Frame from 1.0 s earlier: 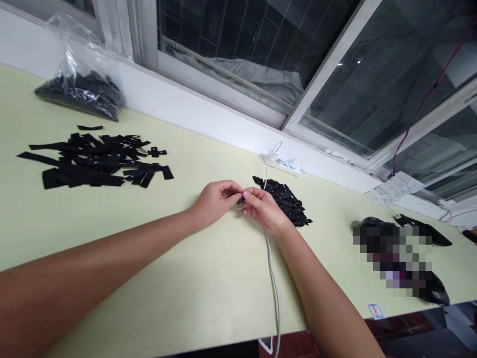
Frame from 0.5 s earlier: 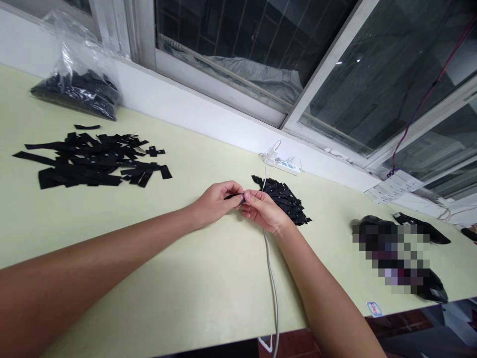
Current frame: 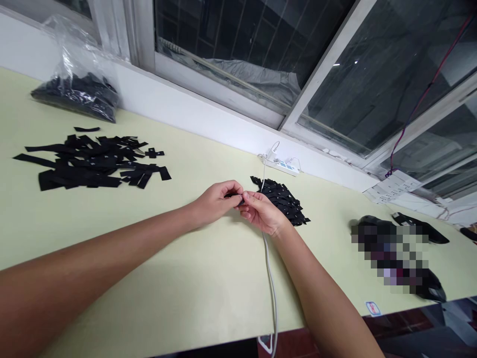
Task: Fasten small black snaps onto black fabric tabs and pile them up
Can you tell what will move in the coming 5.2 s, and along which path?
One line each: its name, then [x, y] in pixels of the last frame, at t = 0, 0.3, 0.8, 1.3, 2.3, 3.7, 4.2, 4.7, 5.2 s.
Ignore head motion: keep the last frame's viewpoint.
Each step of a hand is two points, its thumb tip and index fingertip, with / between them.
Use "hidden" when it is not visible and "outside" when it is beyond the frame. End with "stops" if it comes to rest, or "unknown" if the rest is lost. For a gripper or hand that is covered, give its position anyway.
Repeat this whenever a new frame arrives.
black fabric tab: [238, 199] [238, 202] [235, 200] [234, 201] [243, 188] [233, 197] [234, 195] [226, 184] [222, 181]
left hand: [244, 198]/[243, 201] [241, 200]/[241, 202] [235, 199]/[234, 203] [228, 198]/[227, 201] [216, 172]/[213, 176] [230, 197]/[231, 198] [230, 198]/[231, 200] [222, 187]/[224, 189] [221, 183]/[222, 185]
right hand: [243, 195]/[239, 201] [240, 196]/[238, 203] [235, 200]/[237, 202] [243, 200]/[244, 200] [249, 190]/[251, 191] unknown

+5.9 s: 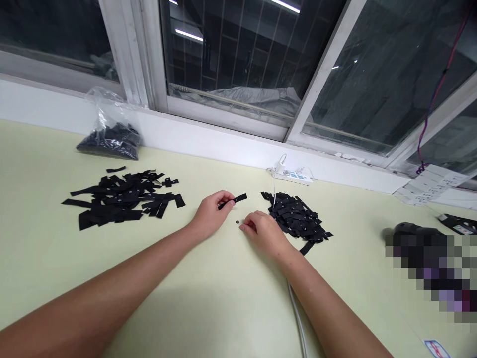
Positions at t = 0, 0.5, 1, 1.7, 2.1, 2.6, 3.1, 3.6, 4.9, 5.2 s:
black fabric tab: [233, 201] [228, 204] [231, 205] [231, 206] [234, 208] [243, 221] [242, 220] [246, 219] [256, 210] [256, 210]
left hand: [235, 202]/[235, 202] [232, 203]/[233, 202] [233, 204]/[233, 202] [232, 205]/[234, 203] [236, 207]/[237, 207] [248, 214]/[248, 221] [247, 213]/[244, 221] [248, 215]/[247, 220] [238, 219]/[242, 227] [237, 218]/[242, 222]
right hand: [245, 226]/[247, 230] [247, 227]/[246, 231] [249, 227]/[247, 231] [250, 225]/[251, 229] [249, 220]/[249, 221] [249, 213]/[246, 214] [247, 215]/[244, 211] [248, 211]/[248, 211] [261, 203]/[265, 202] [261, 203]/[265, 202]

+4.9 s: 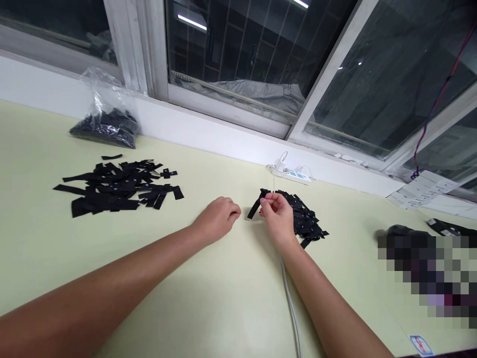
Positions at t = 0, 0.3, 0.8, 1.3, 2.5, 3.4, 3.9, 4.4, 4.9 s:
black fabric tab: [256, 206] [256, 206] [255, 206] [256, 206] [248, 209] stops
left hand: [237, 214]/[240, 222] [236, 213]/[241, 217] [236, 214]/[234, 220] [236, 221]/[237, 222] [248, 209]/[245, 207] [248, 209]/[242, 204] [248, 209]/[244, 205] stops
right hand: [261, 198]/[265, 198] [261, 198]/[265, 198] [261, 199]/[264, 198] [261, 199]/[264, 198] [251, 205]/[255, 201] [249, 207]/[251, 204] stops

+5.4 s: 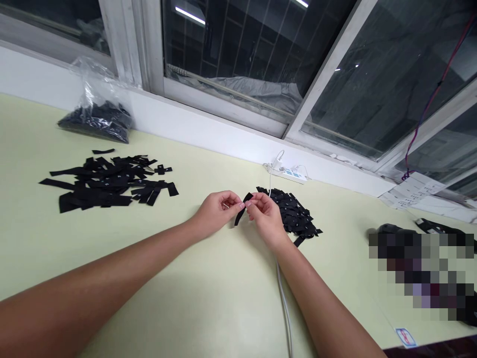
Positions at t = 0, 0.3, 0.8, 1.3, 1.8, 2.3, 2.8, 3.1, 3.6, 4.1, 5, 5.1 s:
left hand: [246, 205]/[242, 207] [246, 206]/[242, 208] [246, 207]/[243, 205] [245, 206]/[242, 208] [239, 190]/[216, 200] [238, 194]/[233, 193] [236, 187]/[216, 202] [242, 197]/[218, 204] [244, 204]/[242, 206] [241, 202]/[242, 204] [244, 204]/[243, 207] [245, 205]/[244, 207]

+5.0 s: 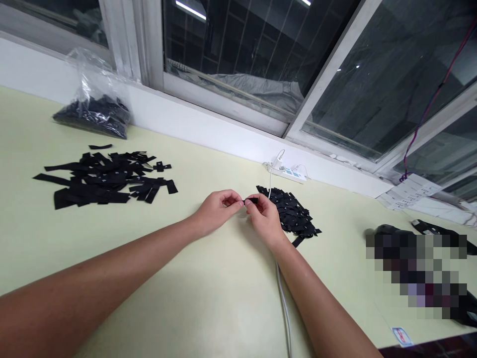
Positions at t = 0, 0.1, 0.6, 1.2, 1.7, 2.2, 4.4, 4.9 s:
right hand: [246, 202]/[245, 203] [246, 202]/[246, 203] [244, 203]/[244, 205] [244, 204]/[242, 202] [246, 202]/[244, 201] [244, 204]/[246, 202] [280, 195]/[279, 189] [238, 214]/[235, 208]

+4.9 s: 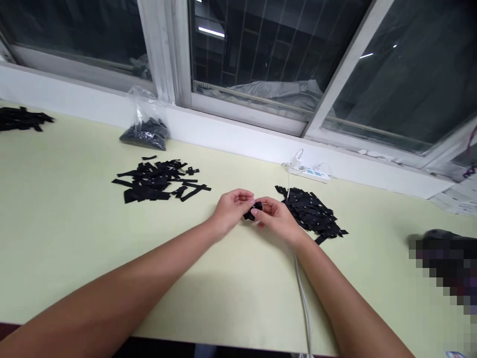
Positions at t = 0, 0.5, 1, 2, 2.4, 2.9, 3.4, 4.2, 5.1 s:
black fabric tab: [256, 208] [258, 213] [250, 211] [254, 205] [253, 206] [252, 208] [252, 206] [252, 204] [259, 197]
left hand: [255, 198]/[251, 194] [243, 196]/[246, 194] [259, 212]/[260, 209] [250, 207]/[254, 207] [252, 209]/[255, 211] [250, 211]/[257, 212] [248, 211]/[256, 214] [248, 201]/[251, 202] [252, 202]/[258, 200]
right hand: [254, 208]/[253, 204] [254, 206]/[257, 212] [255, 210]/[252, 208] [255, 208]/[256, 208] [255, 209]/[255, 208] [254, 211]/[249, 210] [254, 212]/[245, 210] [257, 207]/[256, 209] [261, 200]/[264, 201]

